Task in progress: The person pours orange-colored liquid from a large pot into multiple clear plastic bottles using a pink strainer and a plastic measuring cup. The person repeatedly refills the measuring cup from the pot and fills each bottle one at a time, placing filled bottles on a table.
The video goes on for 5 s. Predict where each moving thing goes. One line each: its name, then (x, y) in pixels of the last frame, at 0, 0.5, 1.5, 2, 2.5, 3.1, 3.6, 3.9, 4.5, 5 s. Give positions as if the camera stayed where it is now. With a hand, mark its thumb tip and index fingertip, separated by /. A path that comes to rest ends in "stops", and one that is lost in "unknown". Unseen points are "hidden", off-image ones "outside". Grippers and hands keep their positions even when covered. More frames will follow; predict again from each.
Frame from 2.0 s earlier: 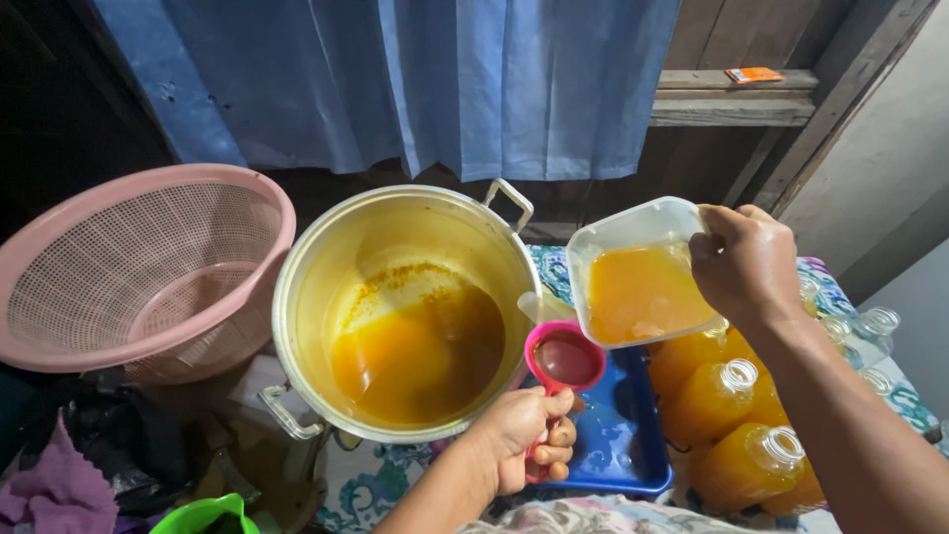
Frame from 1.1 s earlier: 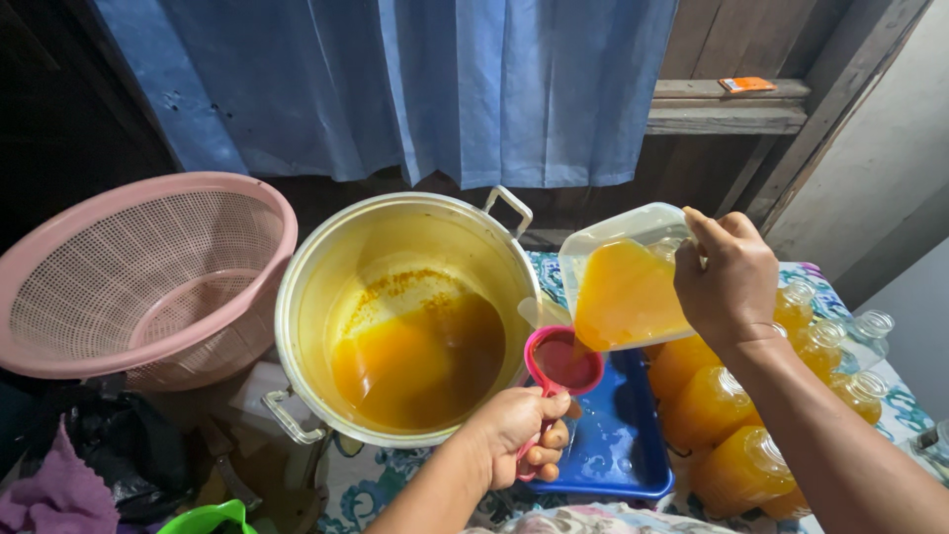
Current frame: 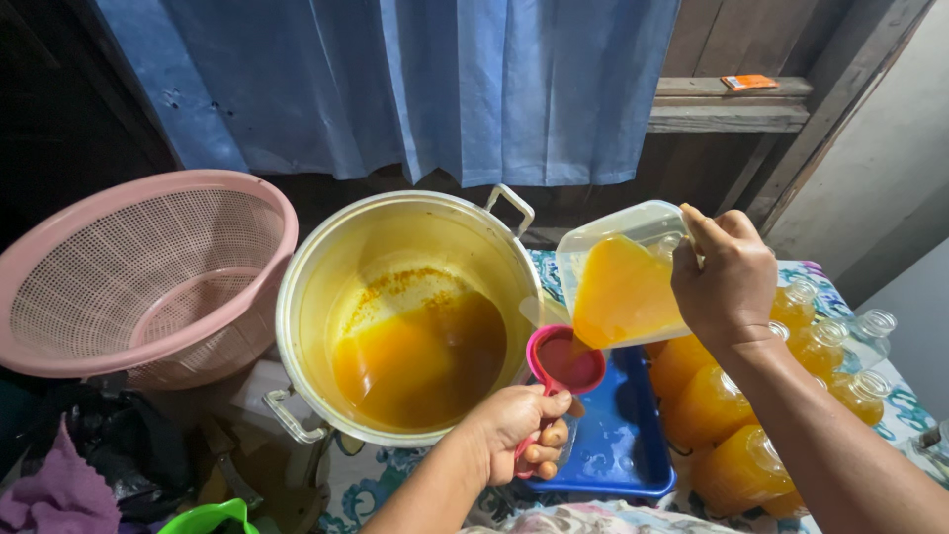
clear square plastic container: (624, 276) (622, 276) (618, 280) (614, 281) (613, 281) (607, 279) (604, 277) (604, 275) stops
left hand: (567, 395)/(577, 412) (569, 399)/(579, 417) (568, 405)/(580, 427) (567, 407)/(579, 428) (565, 406)/(578, 426) (561, 402)/(575, 425) (561, 405)/(569, 427) (560, 410)/(564, 425) (551, 399)/(555, 419) (552, 392)/(557, 415)
right hand: (685, 240)/(681, 207) (684, 241)/(679, 209) (680, 244)/(674, 210) (676, 247)/(669, 212) (674, 248)/(666, 213) (668, 242)/(661, 210) stops

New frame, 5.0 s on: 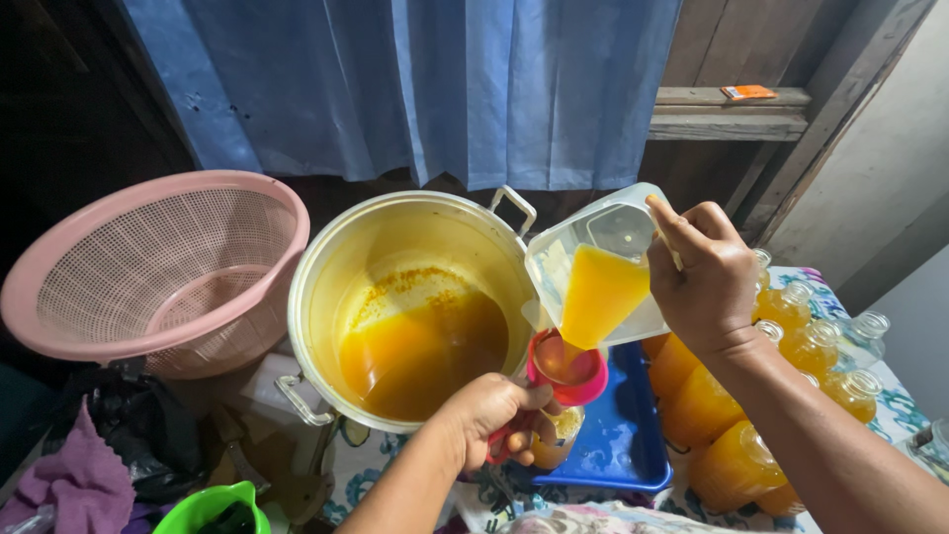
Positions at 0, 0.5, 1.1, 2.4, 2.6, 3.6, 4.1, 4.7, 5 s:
clear square plastic container: (596, 266) (598, 265) (597, 264) (601, 261) (607, 270) (656, 280) (630, 300) (627, 315) (627, 314)
right hand: (657, 239)/(649, 203) (659, 238)/(649, 205) (656, 238)/(646, 205) (661, 234)/(649, 197) (667, 231)/(661, 194) (691, 277)/(715, 267) (653, 301)/(687, 293) (639, 337)/(661, 338) (644, 336)/(648, 349)

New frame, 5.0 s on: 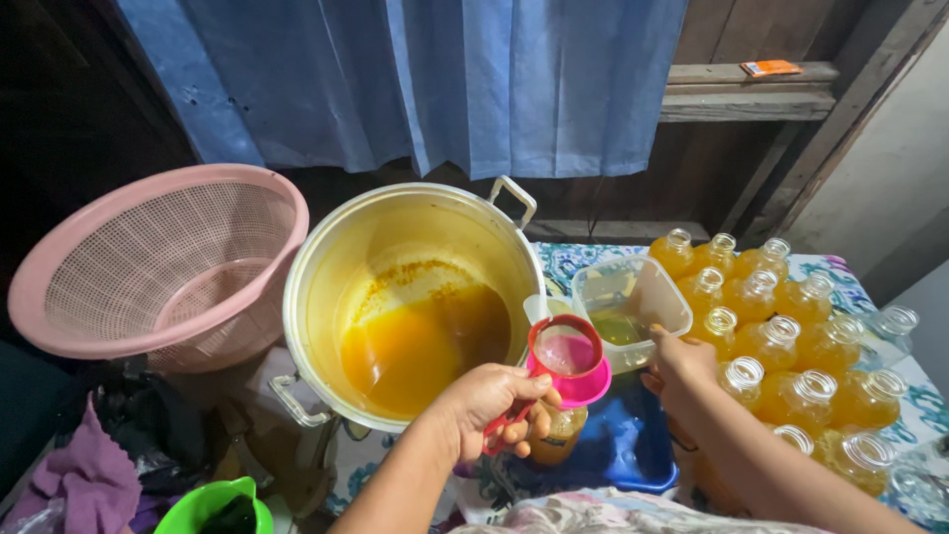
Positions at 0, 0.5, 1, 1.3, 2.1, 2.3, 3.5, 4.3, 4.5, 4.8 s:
small red strainer: (562, 352) (564, 348) (615, 330) (652, 332) (627, 417) (603, 420) stops
pink plastic funnel: (575, 380) (577, 387) (630, 339) (668, 336) (642, 410) (638, 414) (651, 432) stops
clear plastic bottle with black label: (556, 432) (556, 432) (556, 432) (556, 432) (567, 425) (567, 428) (636, 370) outside outside (930, 456)
left hand: (542, 379)/(551, 399) (542, 372)/(551, 397) (586, 353)/(588, 366) (624, 352)/(628, 367) (569, 415)/(572, 386) (571, 406)/(570, 390) (721, 340)/(693, 282) (894, 412)/(858, 373) (877, 415)/(840, 382) (863, 439)/(828, 400)
right hand: (650, 328)/(655, 341) (597, 370)/(590, 368) (658, 313)/(637, 319) (685, 326)/(682, 323) (645, 404)/(657, 392) (631, 402)/(649, 379) (682, 358)/(686, 323) outside outside (928, 428)/outside

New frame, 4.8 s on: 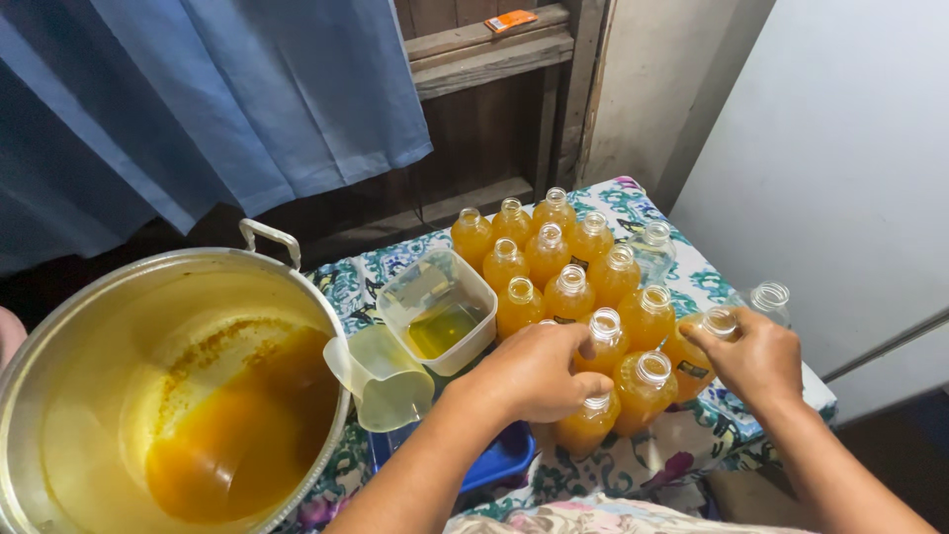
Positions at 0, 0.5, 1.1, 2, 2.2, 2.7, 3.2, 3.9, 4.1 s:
small red strainer: (453, 421) (453, 421) (453, 421) (365, 519) (366, 497) (372, 485) (408, 480) (446, 419) (457, 413)
pink plastic funnel: (495, 414) (495, 414) (480, 399) (445, 439) (435, 449) (415, 429) (424, 435) (437, 443) (455, 433)
translucent plastic measuring cup: (383, 377) (383, 377) (398, 382) (403, 455) (401, 452) (414, 412) (393, 402) (381, 428) (380, 420)
left hand: (606, 388)/(584, 354) (527, 361)/(512, 339) (383, 370)/(386, 362) (384, 423)/(393, 409) (376, 417)/(379, 408) (376, 386)/(373, 385) (357, 386)/(350, 387) (350, 415)/(338, 418) (351, 409)/(340, 416)
right hand: (687, 330)/(719, 320) (676, 334)/(718, 304) (462, 420)/(470, 376) (431, 472)/(408, 441) (446, 456)/(436, 423) (490, 345)/(476, 359) (449, 474)/(429, 464) (472, 457)/(450, 449) (480, 452)/(474, 442)

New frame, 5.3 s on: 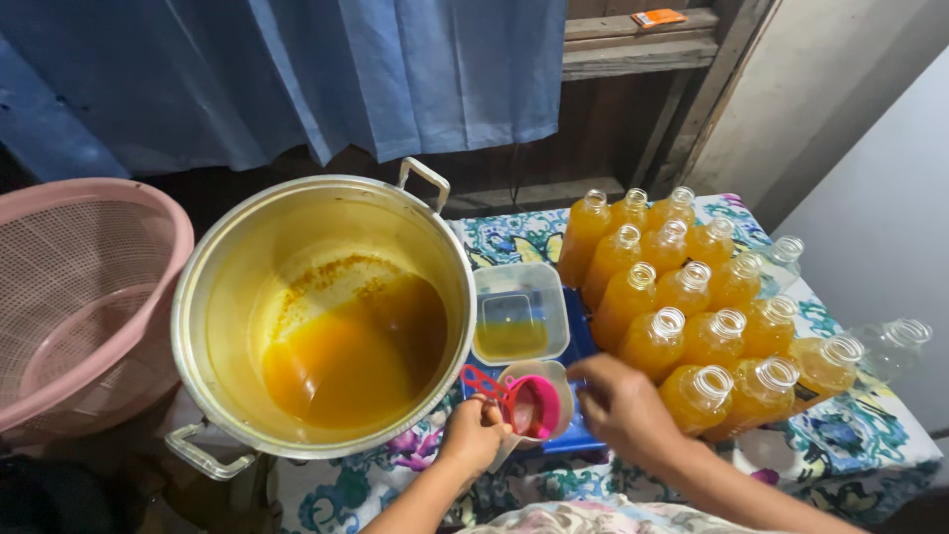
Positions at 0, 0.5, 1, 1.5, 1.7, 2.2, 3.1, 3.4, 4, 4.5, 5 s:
translucent plastic measuring cup: (532, 403) (491, 426) stops
large aluminum pot: (323, 316) (323, 316) (323, 316) (326, 316) (323, 321) (334, 313) (342, 319) (344, 317) (332, 311) (333, 303) (339, 297)
left hand: (510, 429)/(501, 423) (468, 447)/(456, 430) (469, 387)/(451, 395) (273, 294)/(246, 283) (281, 271)/(260, 258) (256, 273)/(224, 257) (232, 253)/(224, 255) (230, 249)/(228, 249) (207, 217)/(221, 207) (218, 189)/(243, 186) (233, 168)/(256, 166)
right hand: (585, 396)/(571, 375) (561, 325)/(562, 313) (571, 320)/(573, 324) (480, 342)/(479, 337) (459, 345)/(466, 341) (458, 349)/(455, 361) (466, 355)/(462, 363) (469, 360)/(463, 368) (464, 367)/(459, 379) stops

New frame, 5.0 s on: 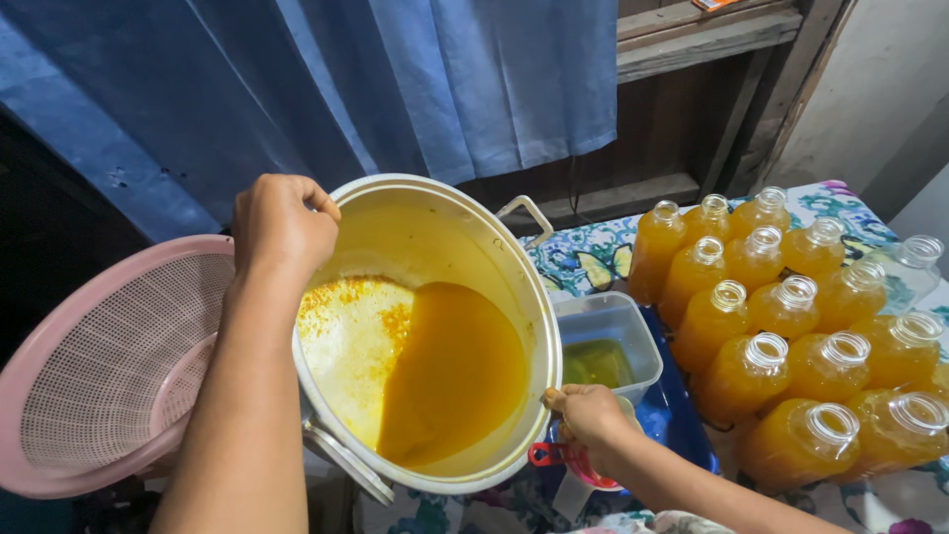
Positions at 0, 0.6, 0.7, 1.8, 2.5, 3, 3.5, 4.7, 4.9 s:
large aluminum pot: (420, 334) (433, 333) (434, 332) (451, 325) (453, 323) (457, 322) (459, 322) (419, 327) (413, 332)
left hand: (315, 221)/(335, 216) (345, 193)/(362, 196) (350, 188)/(367, 190) (389, 167)/(404, 172) (394, 159)/(409, 162) (400, 157)/(417, 160) (405, 155)/(420, 159) (315, 209)/(331, 195) (300, 224)/(316, 205)
right hand: (547, 392)/(539, 404) (558, 394)/(553, 406) (561, 395)/(555, 406) (568, 400)/(562, 406) (568, 410)/(562, 407) (568, 411)/(563, 408) (568, 410)/(561, 408) (546, 408)/(534, 409) (539, 411)/(525, 412)

